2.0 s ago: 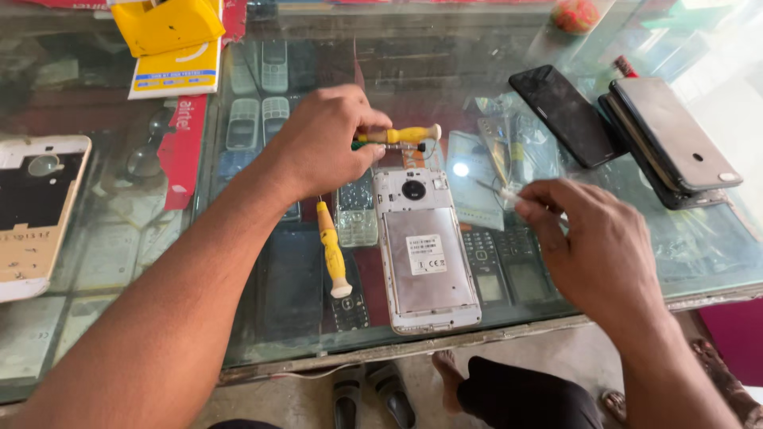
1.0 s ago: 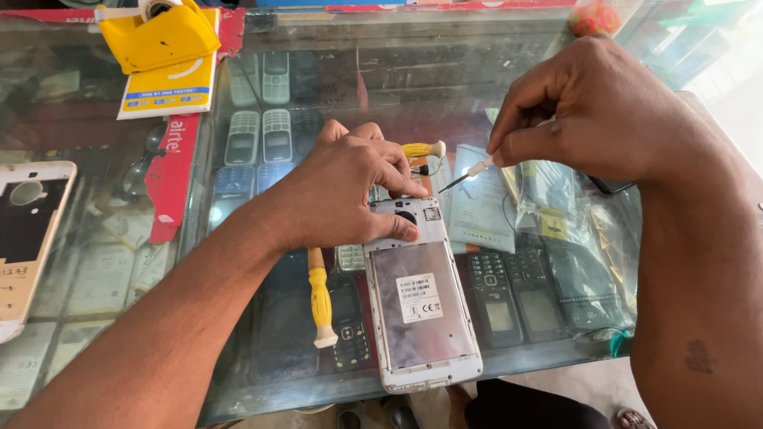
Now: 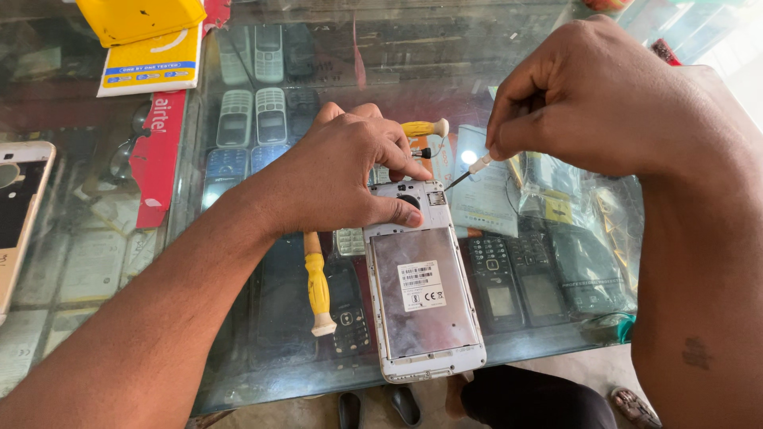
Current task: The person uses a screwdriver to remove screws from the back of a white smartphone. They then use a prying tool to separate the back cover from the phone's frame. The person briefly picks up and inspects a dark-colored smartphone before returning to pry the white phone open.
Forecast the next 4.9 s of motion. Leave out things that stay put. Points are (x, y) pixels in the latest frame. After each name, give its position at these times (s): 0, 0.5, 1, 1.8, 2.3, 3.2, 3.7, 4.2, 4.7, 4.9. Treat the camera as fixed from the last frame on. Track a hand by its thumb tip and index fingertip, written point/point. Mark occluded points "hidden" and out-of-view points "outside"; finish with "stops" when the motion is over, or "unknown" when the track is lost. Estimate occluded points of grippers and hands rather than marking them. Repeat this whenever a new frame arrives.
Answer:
white smartphone with exposed back: (421, 279) (420, 279) (421, 279) (429, 274) (428, 273) (430, 270) (435, 264) stops
white precision screwdriver: (483, 162) (482, 157) (482, 159) (466, 153) (472, 150) (464, 158) (468, 157) (475, 150) stops
left hand: (414, 231)/(423, 186) (414, 231)/(424, 184) (418, 231)/(425, 184) (419, 230)/(420, 183) (421, 232)/(422, 185) (422, 225)/(422, 178) (427, 217)/(429, 172) (428, 219)/(431, 180) (431, 216)/(437, 170) (432, 218)/(437, 172)
right hand: (497, 148)/(501, 133) (500, 139)/(505, 128) (502, 142)/(506, 131) (469, 139)/(515, 141) (509, 173)/(476, 142) (466, 141)/(536, 125) (536, 143)/(565, 115) (522, 129)/(566, 117) (544, 138)/(567, 133) (513, 133)/(542, 137)

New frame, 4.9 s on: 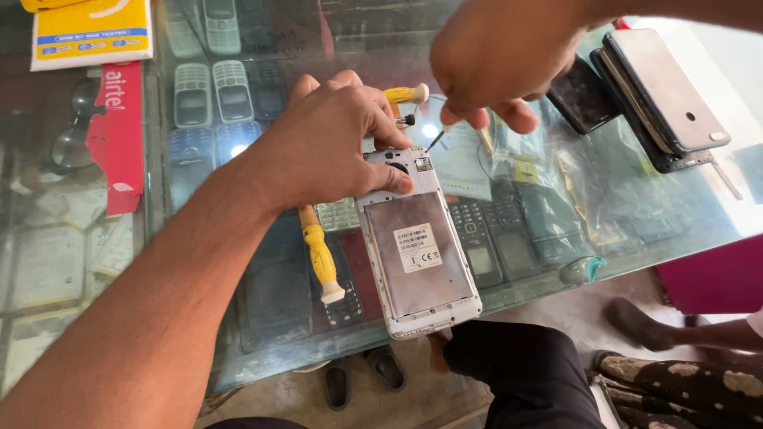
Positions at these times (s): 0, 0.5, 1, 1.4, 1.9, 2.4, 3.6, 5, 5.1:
white precision screwdriver: (444, 130) (446, 129) (444, 134) (431, 150) (445, 138) (442, 139) (446, 138) (495, 88) (493, 91)
left hand: (406, 198)/(407, 153) (411, 198)/(405, 154) (409, 199)/(405, 155) (412, 200)/(414, 154) (410, 201)/(403, 152) (412, 199)/(405, 151) (410, 202)/(406, 158) (382, 151)/(394, 135) (378, 140)/(392, 121)
right hand: (474, 114)/(500, 117) (502, 123)/(506, 91) (509, 102)/(530, 91) (487, 124)/(486, 106) (457, 125)/(523, 103) (474, 153)/(530, 111) (505, 142)/(549, 123) (513, 88)/(552, 57) (528, 75)/(564, 44)

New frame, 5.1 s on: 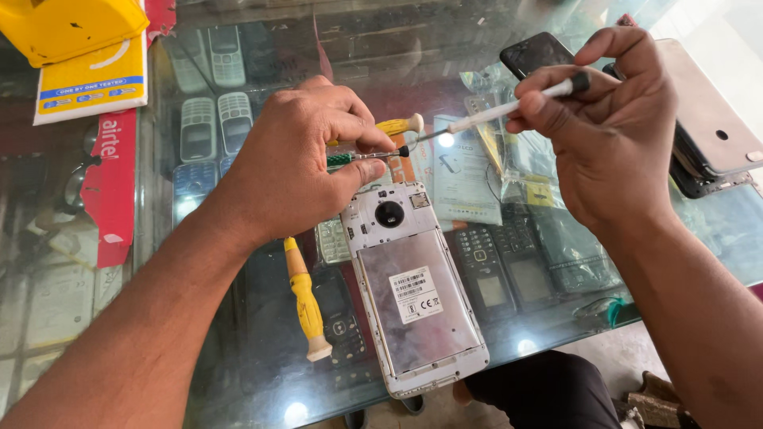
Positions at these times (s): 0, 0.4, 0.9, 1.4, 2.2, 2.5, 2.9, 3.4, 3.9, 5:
white smartphone with exposed back: (412, 287) (412, 286) (414, 283) (414, 283) (414, 283) (414, 283) (414, 283) (391, 241) (378, 224) (382, 225)
white precision screwdriver: (501, 111) (488, 121) (483, 96) (466, 163) (470, 168) (467, 166) (475, 157) (535, 159) (550, 238) (477, 253)
left hand: (377, 170)/(390, 150) (421, 207)/(422, 155) (395, 124)/(396, 121) (393, 168)/(391, 159) (393, 172)/(392, 164) (390, 165)/(384, 159) (384, 171)/(354, 169) (388, 249)/(392, 182) (403, 243)/(408, 202) (412, 264)/(414, 204)
right hand: (538, 93)/(579, 56) (544, 79)/(560, 55) (544, 72)/(562, 64) (461, 177)/(453, 156) (457, 179)/(464, 162) (455, 176)/(465, 160) (466, 167)/(477, 150) (532, 167)/(533, 154) (517, 261)/(519, 238) (495, 240)/(579, 256)

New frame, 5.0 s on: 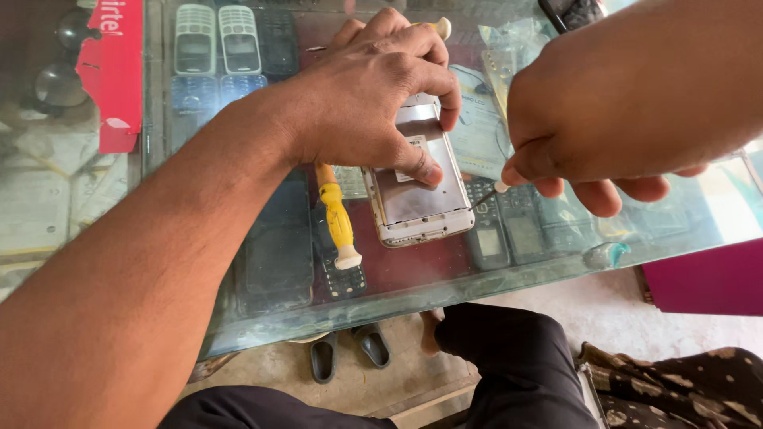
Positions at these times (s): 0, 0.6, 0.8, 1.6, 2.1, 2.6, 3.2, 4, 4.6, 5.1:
white precision screwdriver: (502, 186) hidden hidden (509, 191) (483, 205) (481, 206) (479, 207) (511, 187) (555, 201) (538, 197)
left hand: (430, 197)/(438, 137) (433, 190)/(440, 132) (432, 196)/(441, 135) (433, 195)/(441, 135) (430, 193)/(436, 134) (434, 193)/(441, 135) (432, 193)/(438, 135) (433, 195)/(442, 134) (432, 195)/(443, 132) (414, 195)/(427, 136)
right hand: (521, 174)/(605, 190) (600, 219)/(592, 200) (545, 219)/(587, 186) (528, 179)/(621, 177) (527, 195)/(620, 189) (513, 207)/(589, 196) (592, 210)/(602, 194) (546, 182)/(568, 184) (579, 225)/(549, 178) (530, 201)/(537, 165)

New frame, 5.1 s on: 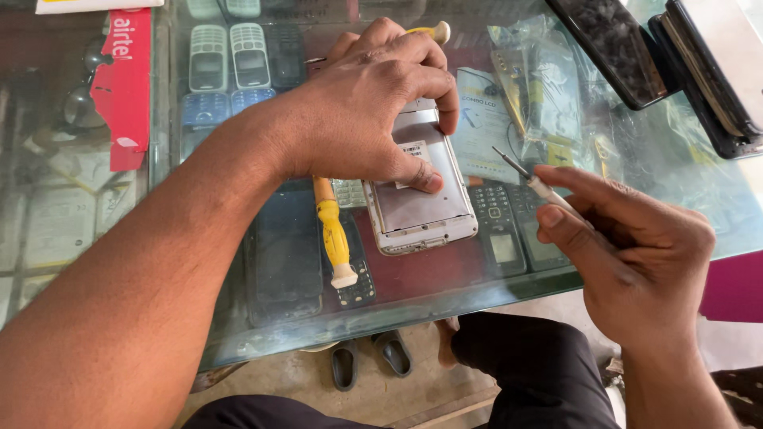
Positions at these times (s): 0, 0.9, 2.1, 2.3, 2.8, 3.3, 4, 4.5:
white precision screwdriver: (554, 199) (550, 210) (477, 301) (478, 300) (481, 294) (481, 290) (478, 281) (478, 282)
left hand: (423, 201)/(435, 141) (427, 207)/(439, 139) (354, 241)/(449, 141) (354, 244)/(456, 139) (352, 241)/(450, 140) (352, 241)/(449, 137) (361, 246)/(457, 146) (351, 245)/(451, 145)
right hand: (546, 204)/(552, 166) (544, 215)/(554, 184) (481, 314)/(468, 268) (485, 313)/(473, 268) (488, 307)/(479, 265) (476, 300)/(473, 261) (477, 284)/(484, 262) (476, 284)/(483, 261)

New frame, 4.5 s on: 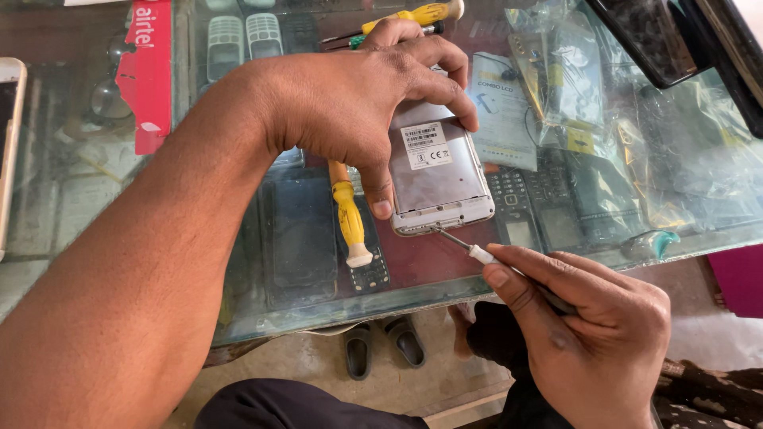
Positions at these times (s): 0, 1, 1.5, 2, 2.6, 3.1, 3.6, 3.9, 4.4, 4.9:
white smartphone with exposed back: (424, 138) (428, 140) (436, 136) (450, 134) (450, 134) (448, 137) (448, 141) (444, 141) (429, 143) (429, 143)
white precision screwdriver: (496, 262) (516, 287) (523, 275) (552, 219) (546, 220) (454, 222) (541, 200) (598, 185) (589, 123) (585, 129)
left hand: (368, 227)/(469, 125) (370, 225)/(481, 121) (386, 228)/(480, 114) (410, 229)/(479, 104) (412, 230)/(480, 105) (413, 226)/(473, 113) (409, 225)/(474, 115) (428, 214)/(485, 87) (333, 3)/outside (303, 24)/outside
right hand: (494, 264)/(502, 241) (502, 290)/(507, 259) (505, 274)/(508, 248) (520, 220)/(528, 208) (512, 230)/(536, 233) (475, 217)/(562, 193) (540, 260)/(544, 244) (560, 200)/(570, 185) (576, 128)/(575, 132) (570, 133)/(575, 117)

